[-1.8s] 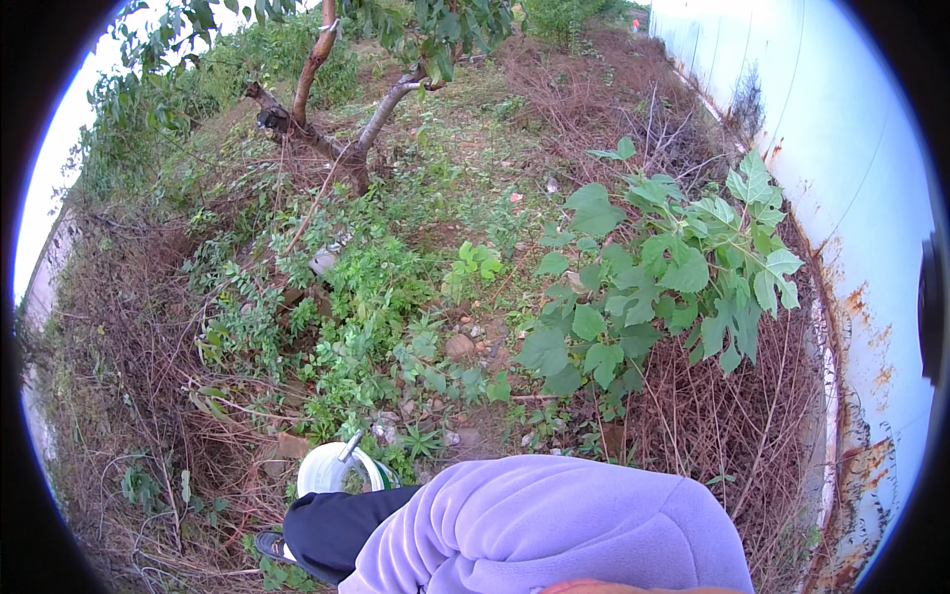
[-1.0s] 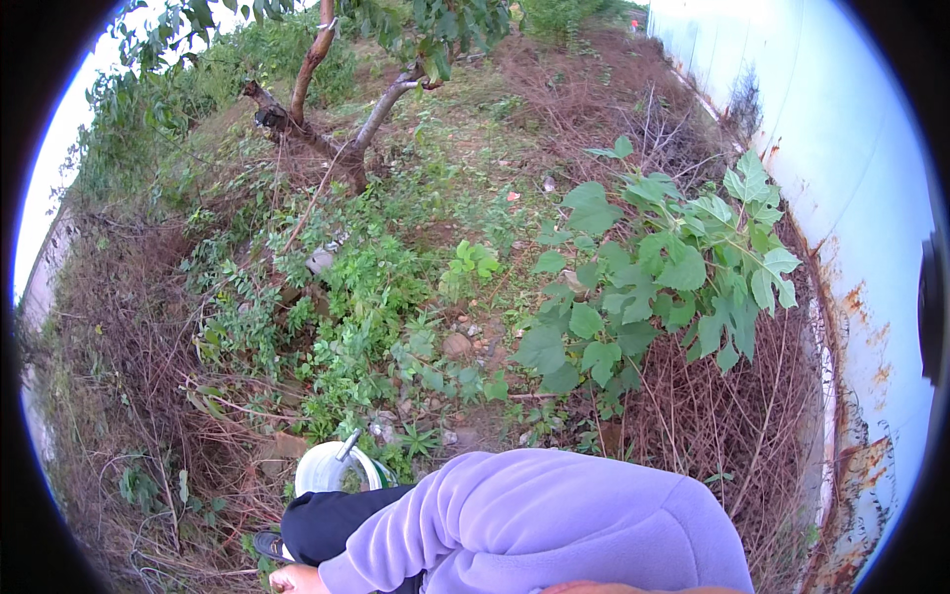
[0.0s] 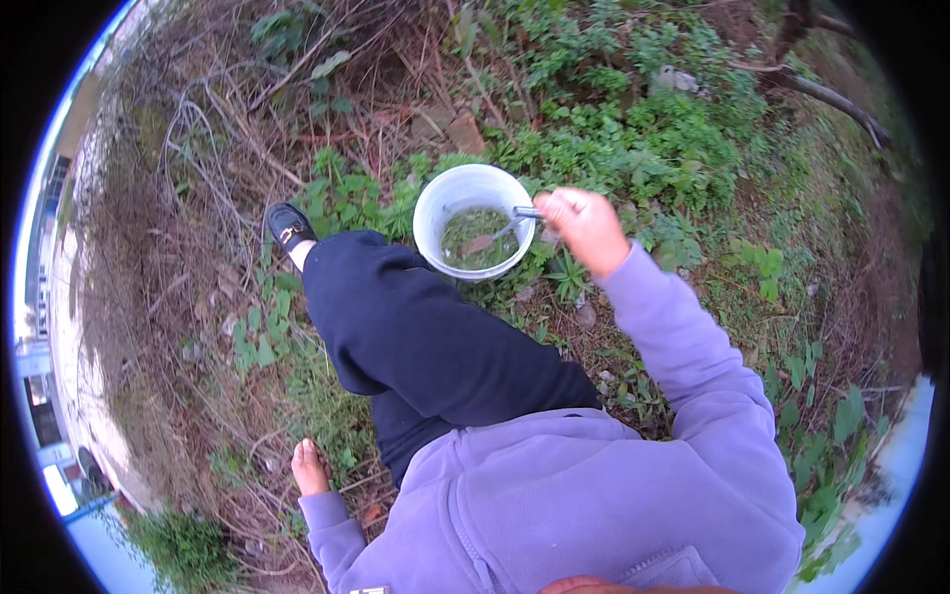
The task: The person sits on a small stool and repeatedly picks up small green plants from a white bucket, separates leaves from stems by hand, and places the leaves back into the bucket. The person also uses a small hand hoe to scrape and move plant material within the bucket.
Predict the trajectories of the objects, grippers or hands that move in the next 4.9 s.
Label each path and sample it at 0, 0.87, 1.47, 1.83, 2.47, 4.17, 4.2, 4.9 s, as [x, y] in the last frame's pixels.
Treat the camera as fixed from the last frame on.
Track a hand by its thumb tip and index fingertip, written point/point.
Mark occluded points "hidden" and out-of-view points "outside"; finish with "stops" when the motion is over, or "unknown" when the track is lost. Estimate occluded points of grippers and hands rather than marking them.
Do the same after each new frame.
bunch of thin seedy green stems: hidden [470, 232] [474, 233] [466, 218] [227, 312] [300, 455] [297, 468] [303, 479]
left hand: [304, 440]/[314, 453] [359, 461]/[367, 461] [370, 440]/[373, 439] [356, 421]/[355, 418] [211, 375]/[254, 337] [251, 469]/[256, 464] [249, 474]/[254, 469] [261, 486]/[271, 481]
right hand: [536, 202]/[537, 217] [483, 256]/[472, 238] [475, 253]/[474, 244] [475, 235]/[472, 232] [281, 329]/[268, 327] [291, 453]/[309, 440] [293, 455]/[312, 442] [306, 472]/[316, 454]

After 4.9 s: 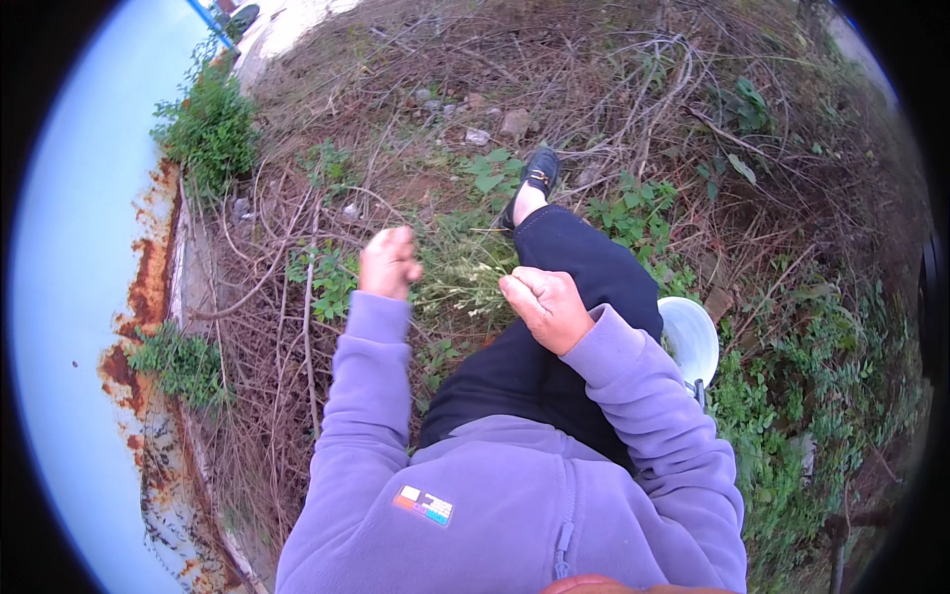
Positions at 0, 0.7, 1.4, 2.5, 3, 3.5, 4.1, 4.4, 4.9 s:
small metal hand hoe: [693, 389] [679, 374] [689, 394] [538, 281] [532, 301] [526, 314] [522, 310] [496, 316] [492, 348]
left hand: [402, 226]/[409, 235] [404, 262]/[399, 288] [473, 243]/[458, 264] [437, 188]/[422, 176] [363, 188]/[369, 191] [352, 180]/[359, 215] [433, 237]/[420, 192] [390, 221]/[386, 190] [334, 191]/[358, 216]
right hand: [497, 293]/[514, 298] [700, 380]/[710, 364] [697, 408]/[706, 400] [618, 372]/[641, 383] [614, 386]/[634, 398] [616, 388]/[642, 395] [646, 351]/[625, 352] [568, 395]/[572, 377] [521, 416]/[525, 424]

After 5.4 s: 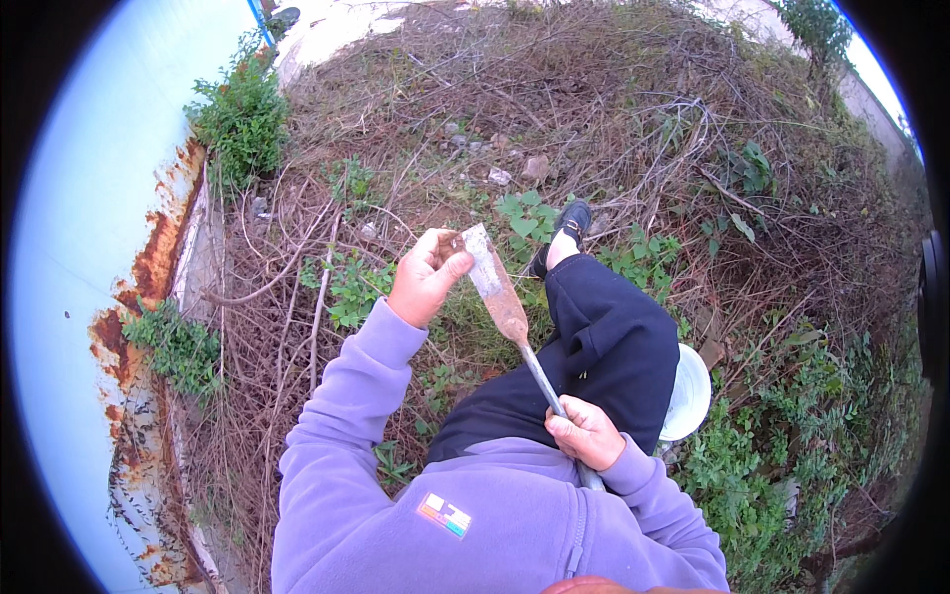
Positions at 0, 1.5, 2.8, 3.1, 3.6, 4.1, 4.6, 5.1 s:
small metal hand hoe: [531, 361] [521, 373] [764, 454] [770, 463] [690, 424] [654, 399] [667, 393] [646, 395]
left hand: [463, 254]/[460, 238] [450, 246]/[444, 249] [376, 248]/[374, 230] [381, 248]/[379, 226] [494, 244]/[480, 274] [571, 286]/[573, 278] [588, 289]/[591, 288] [588, 290]/[590, 288]
right hand: [550, 424]/[553, 430] [546, 436]/[552, 440] [731, 478]/[723, 483] [744, 488]/[734, 488] [686, 451]/[683, 449] [657, 411]/[654, 413] [666, 407]/[664, 410] [663, 401]/[664, 399]

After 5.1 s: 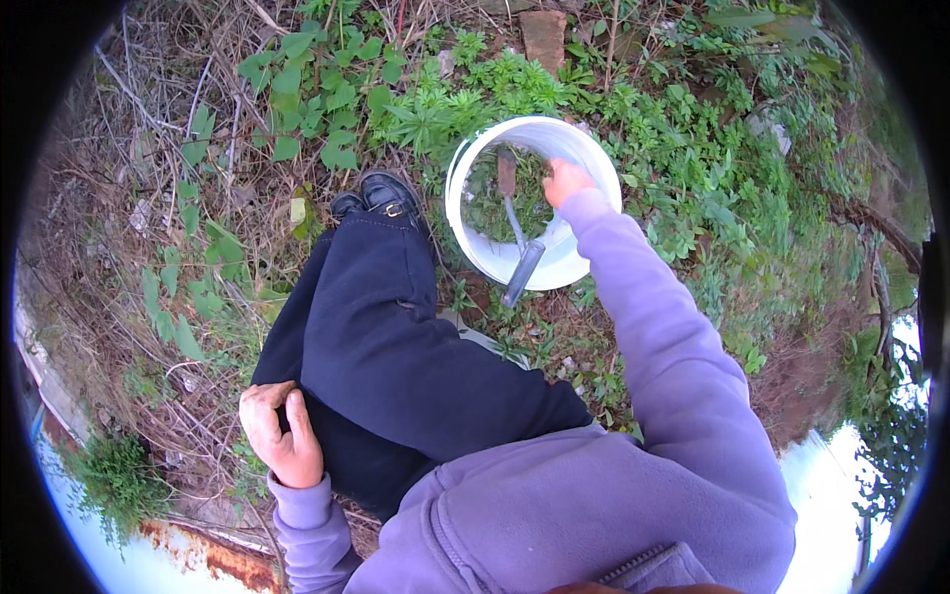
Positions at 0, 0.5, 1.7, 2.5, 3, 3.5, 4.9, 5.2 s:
right hand: [541, 183]/[540, 169] [536, 184]/[544, 173] [543, 233]/[535, 215] [599, 206]/[591, 202] [487, 186]/[491, 166] [510, 173]/[509, 168] [509, 237]/[526, 217] [509, 228]/[516, 216]

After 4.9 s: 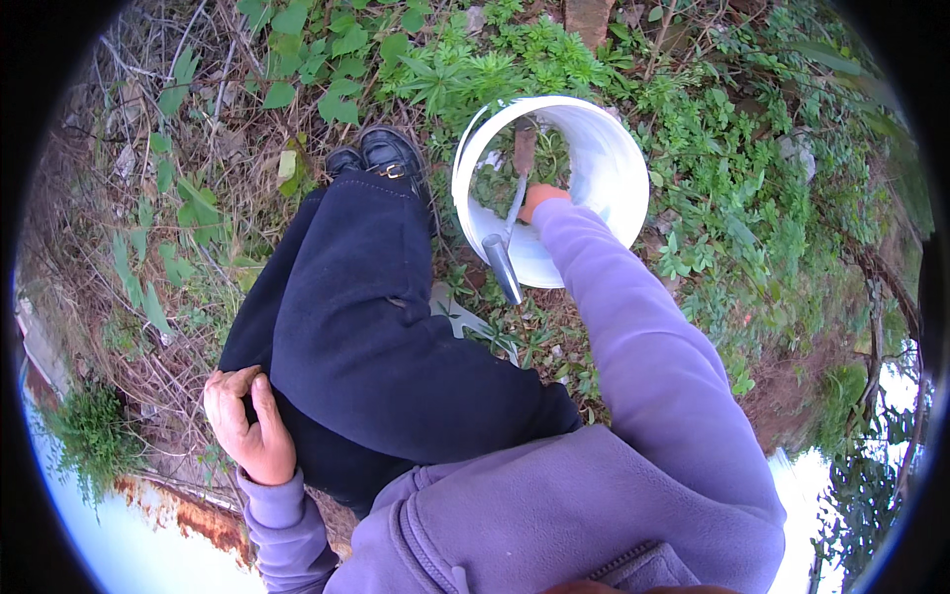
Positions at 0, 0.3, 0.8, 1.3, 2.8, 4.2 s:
left hand: [257, 381]/[255, 373] [258, 380]/[257, 372] [261, 377]/[259, 372] [262, 377]/[260, 374] [260, 381]/[258, 377] [400, 264]/[390, 224]
right hand: [516, 215]/[537, 196] [517, 206]/[526, 193] [543, 206]/[542, 201] [706, 177]/[692, 173] [495, 192]/[497, 166] [532, 166]/[542, 156]

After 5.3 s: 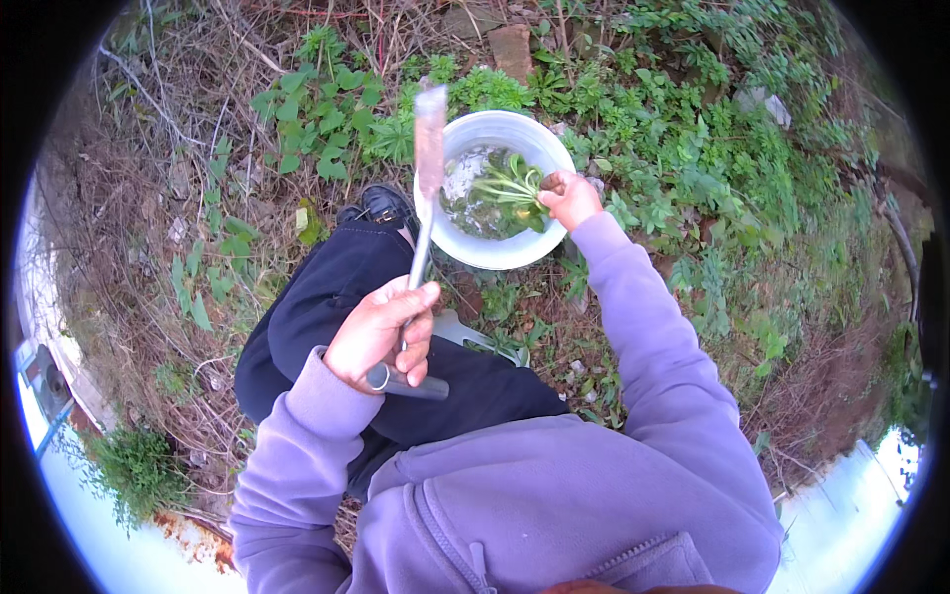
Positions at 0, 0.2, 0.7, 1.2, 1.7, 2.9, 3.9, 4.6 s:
small metal hand hoe: [423, 245] [398, 221] [399, 179] [277, 165] [301, 148] [319, 154] [324, 154] [334, 150]
leafy plant with long stalks and root: [512, 187] [515, 195] [436, 194] [326, 169] [336, 157] [346, 170] [350, 171] [359, 166]
small leafy green plant: hidden hidden hidden [488, 182] [492, 186] [368, 190] [373, 195] [377, 191]
broad-leaved green plant: hidden hidden hidden hidden hidden [485, 212] [490, 199] [466, 166]
left hand: [430, 287]/[424, 303] [418, 233]/[418, 264] [416, 206]/[435, 209] [317, 173]/[320, 178] [340, 166]/[344, 174] [361, 170]/[365, 181] [370, 168]/[368, 182] [377, 177]/[379, 184]
right hand: [538, 197]/[543, 187] [553, 197]/[553, 187] [463, 255]/[455, 231] [501, 195]/[495, 187] [510, 200]/[493, 185] [521, 218]/[517, 223] [520, 203]/[516, 190] [487, 160]/[487, 158]

